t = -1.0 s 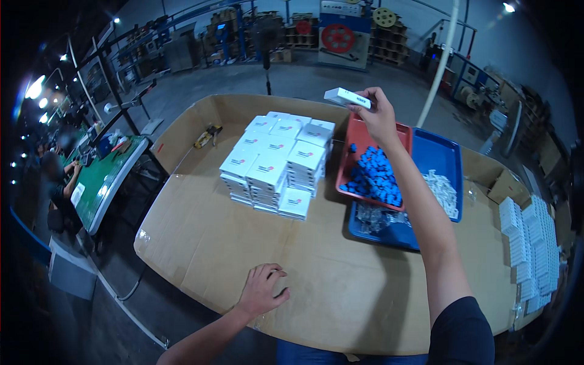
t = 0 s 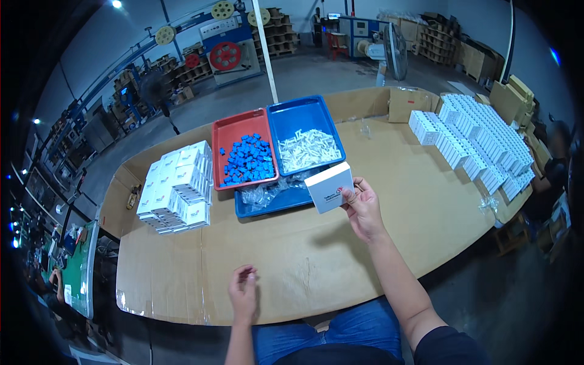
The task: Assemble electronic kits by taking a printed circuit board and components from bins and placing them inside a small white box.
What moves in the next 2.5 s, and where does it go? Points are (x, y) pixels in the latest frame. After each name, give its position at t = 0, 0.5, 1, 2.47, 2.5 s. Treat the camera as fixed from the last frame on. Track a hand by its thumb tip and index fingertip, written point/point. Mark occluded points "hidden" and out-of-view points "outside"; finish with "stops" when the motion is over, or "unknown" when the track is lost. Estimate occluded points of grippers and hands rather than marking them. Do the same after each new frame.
small white cardboard box: (329, 187) (309, 270) (307, 281) stops
left hand: (254, 276)/(249, 267) (287, 258)/(312, 256) (293, 269)/(316, 267) (296, 272)/(316, 272) (296, 272)/(316, 272)
right hand: (343, 190)/(346, 183) (319, 257)/(316, 249) (303, 299)/(299, 266) (312, 292)/(302, 267) (312, 291)/(301, 267)

